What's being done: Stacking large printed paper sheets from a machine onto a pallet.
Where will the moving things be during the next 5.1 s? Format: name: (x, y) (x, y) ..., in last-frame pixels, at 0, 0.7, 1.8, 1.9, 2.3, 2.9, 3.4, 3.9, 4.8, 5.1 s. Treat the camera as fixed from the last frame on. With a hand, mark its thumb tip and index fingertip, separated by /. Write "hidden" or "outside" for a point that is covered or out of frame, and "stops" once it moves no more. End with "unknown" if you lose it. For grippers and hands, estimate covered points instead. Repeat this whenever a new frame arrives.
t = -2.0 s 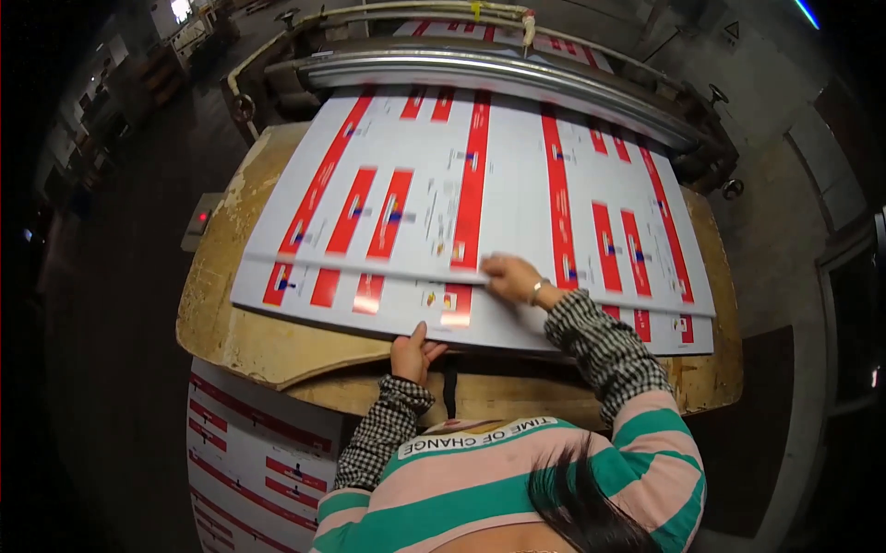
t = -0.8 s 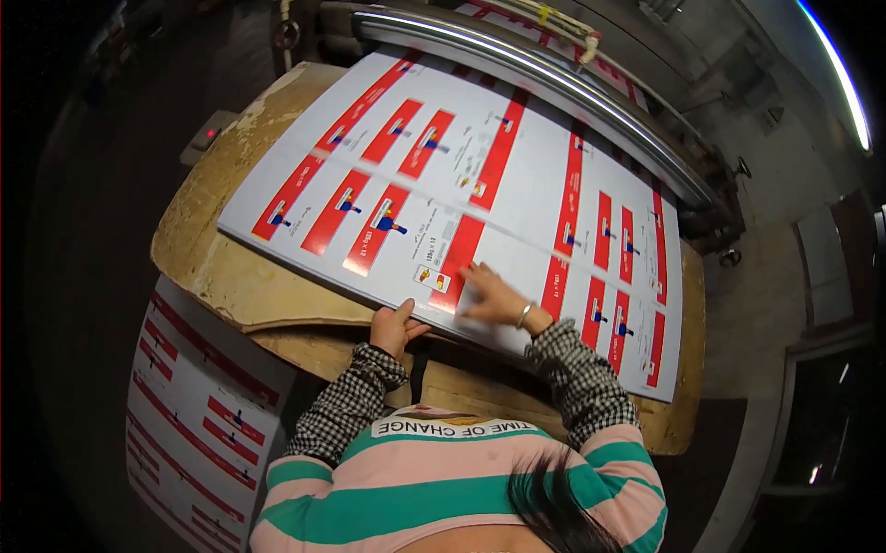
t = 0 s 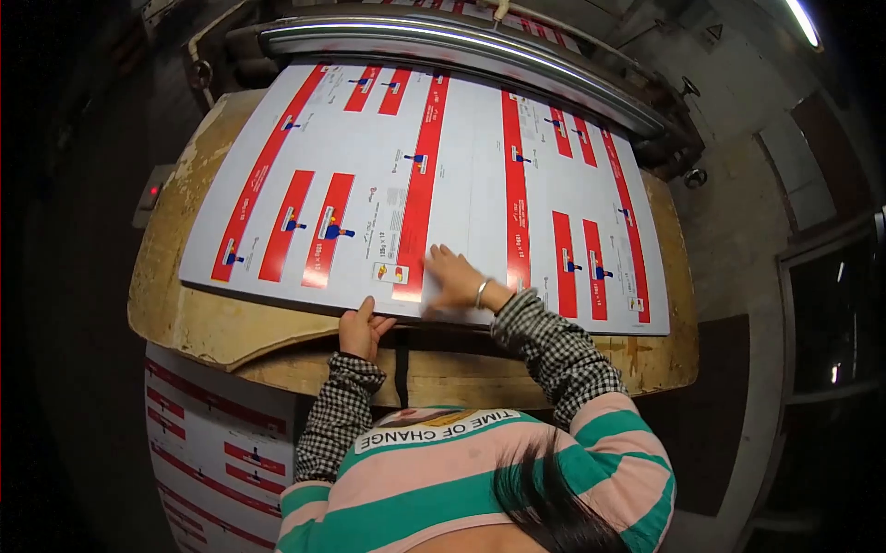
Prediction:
red and white printed sheet: hidden hidden (452, 168) (452, 165) (466, 127) hidden hidden hidden hidden hidden
red and white printed sheet: hidden hidden hidden hidden (439, 275) (462, 163) (466, 129) hidden hidden hidden
red and white printed sheet: hidden hidden hidden hidden hidden hidden (439, 274) (457, 175) (466, 103) hidden
red and white printed sheet: hidden hidden hidden hidden hidden hidden hidden hidden (464, 208) (461, 178)
right hand: (432, 309)/(425, 258) (444, 298)/(436, 288) (455, 290)/(435, 272) (444, 308)/(428, 289) (433, 260)/(437, 238) (454, 290)/(443, 278) (434, 249)/(438, 239) (454, 280)/(452, 280) (443, 318)/(425, 271) (449, 292)/(435, 277)

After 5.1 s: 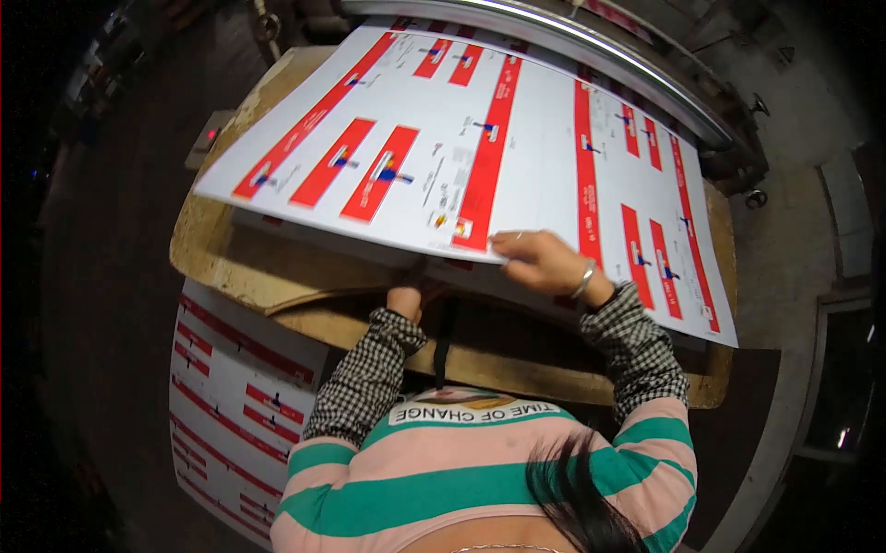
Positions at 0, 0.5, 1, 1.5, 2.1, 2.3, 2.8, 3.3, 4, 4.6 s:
stack of printed sheets: (443, 270) (443, 270) (443, 270) (443, 270) (443, 270) (532, 176) (532, 168) (548, 146) (529, 152) (539, 152)
red and white printed sheet: (537, 152) (547, 113) (547, 113) hidden hidden hidden hidden hidden hidden hidden
red and white printed sheet: hidden (507, 256) (552, 144) (550, 129) (557, 56) hidden hidden hidden hidden hidden
red and white printed sheet: hidden hidden hidden (505, 277) (543, 154) (546, 156) hidden hidden hidden hidden
left hand: (423, 258)/(427, 254) (424, 259)/(432, 257) (431, 267)/(441, 260) (427, 258)/(437, 260) (438, 269)/(443, 266) (432, 251)/(445, 253) (425, 253)/(427, 243) (270, 161)/(249, 124) (234, 221)/(242, 224) (472, 257)/(481, 253)
right hand: (510, 267)/(497, 250) (492, 226)/(497, 204) (512, 252)/(500, 240) (500, 251)/(492, 238) (495, 279)/(492, 263) (500, 279)/(498, 272) (695, 329)/(688, 332) (714, 294)/(720, 296) (705, 326)/(688, 335) (718, 323)/(699, 336)

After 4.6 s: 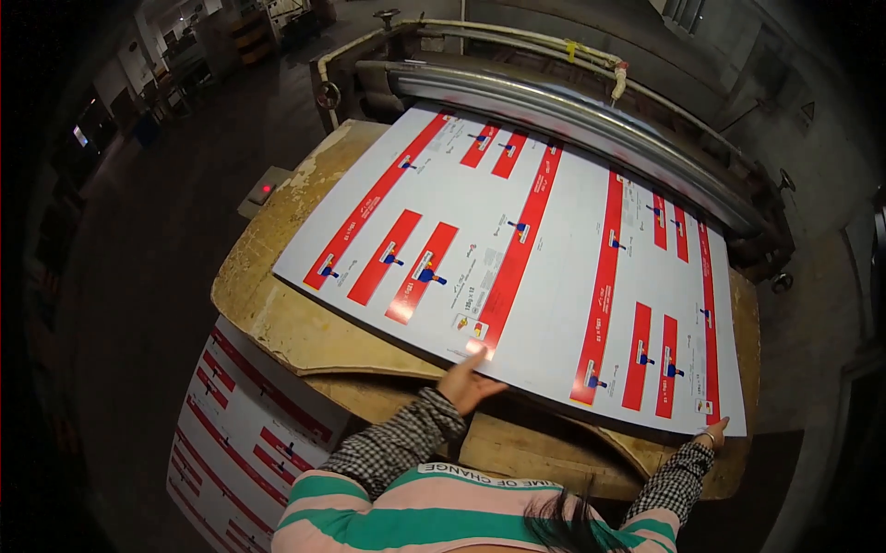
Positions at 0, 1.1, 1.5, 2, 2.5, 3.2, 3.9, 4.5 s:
stack of printed sheets: (554, 256) (501, 379) stops
red and white printed sheet: hidden (569, 254) (576, 201) hidden hidden hidden hidden hidden
red and white printed sheet: hidden hidden (547, 309) (561, 248) (575, 217) hidden hidden hidden
red and white printed sheet: hidden hidden hidden hidden (522, 345) (565, 248) (585, 188) hidden
red and white printed sheet: hidden hidden hidden hidden hidden hidden (564, 274) (567, 249)
left hand: (477, 348)/(488, 346) (486, 363)/(499, 356) (488, 361)/(494, 355) (485, 360)/(495, 357) (495, 356)/(502, 355) (488, 362)/(495, 362) (501, 369)/(509, 363) (486, 355)/(496, 355)
right hand: (728, 415)/(710, 431) (539, 381)/(537, 368) (515, 379)/(518, 334) (541, 361)/(537, 346) (529, 334)/(543, 316) (536, 372)/(532, 356) (530, 378)/(527, 348) (529, 355)/(530, 340)

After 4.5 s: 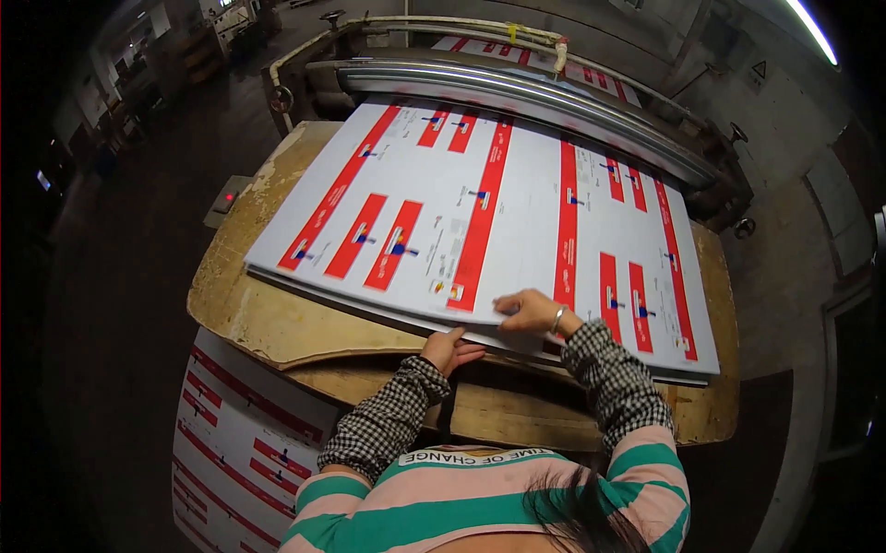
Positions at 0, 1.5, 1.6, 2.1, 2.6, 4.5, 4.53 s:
red and white printed sheet: hidden (514, 247) (524, 227) (513, 209) (522, 154) hidden hidden
left hand: (459, 326)/(469, 326) (471, 332)/(477, 328) (475, 332)/(483, 330) (464, 331)/(474, 327) (476, 335)/(480, 328) (466, 330)/(477, 328) (466, 329)/(477, 329)
right hand: (502, 321)/(501, 307) (491, 338)/(485, 303) (502, 324)/(495, 306) (503, 337)/(495, 319) (493, 349)/(484, 305) (502, 322)/(501, 308) (501, 315)/(503, 302)

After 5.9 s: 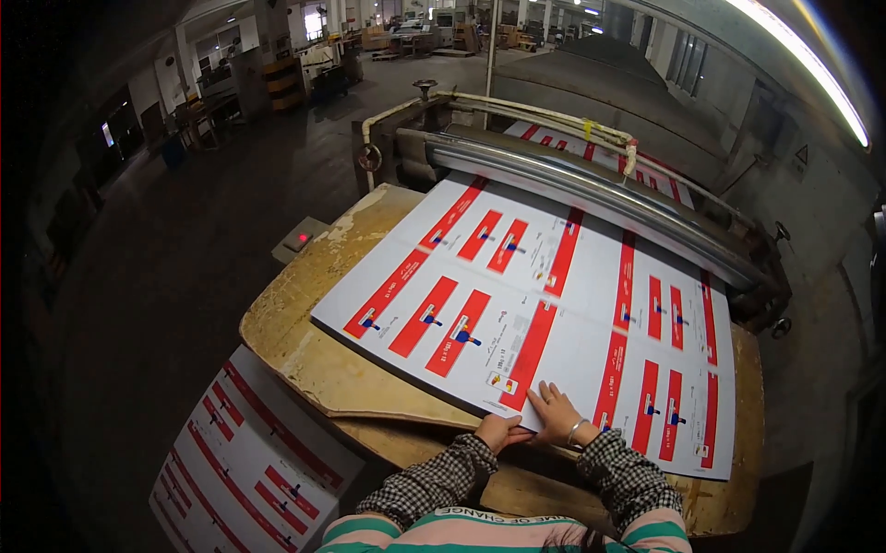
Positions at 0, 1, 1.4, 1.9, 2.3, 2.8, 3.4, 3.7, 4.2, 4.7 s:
red and white printed sheet: (570, 353) (587, 306) (597, 255) hidden hidden hidden hidden hidden hidden hidden
red and white printed sheet: hidden (541, 418) (579, 335) (582, 315) (589, 272) hidden hidden hidden hidden hidden
red and white printed sheet: hidden hidden hidden hidden (566, 367) (584, 313) (600, 318) hidden hidden hidden
red and white printed sheet: hidden hidden hidden hidden hidden hidden (571, 406) (588, 355) (592, 360) (632, 302)
left hand: (520, 416)/(525, 411) (512, 406)/(520, 411) (523, 424)/(527, 412) (512, 414)/(522, 411) (514, 411)/(520, 408) (510, 416)/(521, 416) (522, 459)/(523, 453) (533, 456)/(537, 452) (526, 441)/(534, 439) (530, 451)/(533, 445)
right hand: (534, 432)/(534, 394) (552, 389)/(548, 391) (537, 424)/(532, 394) (545, 422)/(539, 410) (529, 417)/(529, 380) (558, 403)/(553, 396) (527, 472)/(533, 423) (557, 451)/(553, 435) (556, 446)/(554, 436) (548, 462)/(543, 429)

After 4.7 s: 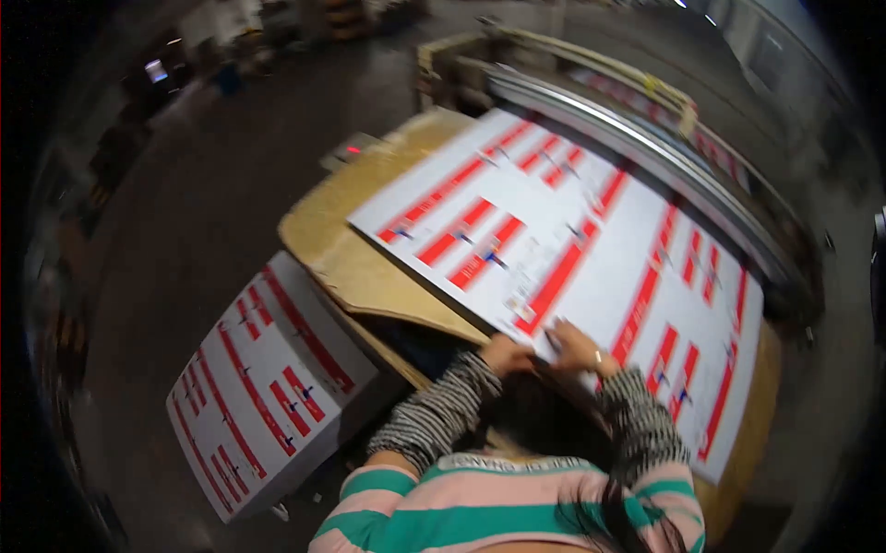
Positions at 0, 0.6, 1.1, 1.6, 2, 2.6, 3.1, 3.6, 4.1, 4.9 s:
red and white printed sheet: (606, 283) (608, 268) (630, 211) hidden hidden hidden hidden hidden hidden hidden
red and white printed sheet: hidden hidden (594, 282) (604, 268) (614, 231) hidden hidden hidden hidden hidden
red and white printed sheet: hidden hidden hidden hidden (574, 318) (603, 276) (621, 227) hidden hidden hidden
red and white printed sheet: hidden hidden hidden hidden hidden hidden (569, 315) (599, 268) (598, 287) hidden
left hand: (527, 346)/(531, 342) (507, 344)/(514, 346) (513, 349)/(518, 351) (505, 352)/(517, 348) (510, 350)/(515, 350) (497, 352)/(507, 349) (503, 353)/(508, 355) (496, 359)/(506, 355) (471, 400)/(478, 401) (213, 460)/(221, 466)
right hand: (545, 366)/(544, 330) (545, 350)/(547, 340) (540, 363)/(538, 342) (541, 361)/(539, 346) (521, 369)/(529, 324) (531, 363)/(532, 353) (519, 363)/(523, 332) (532, 363)/(530, 343) (533, 352)/(545, 345) (267, 384)/(278, 383)

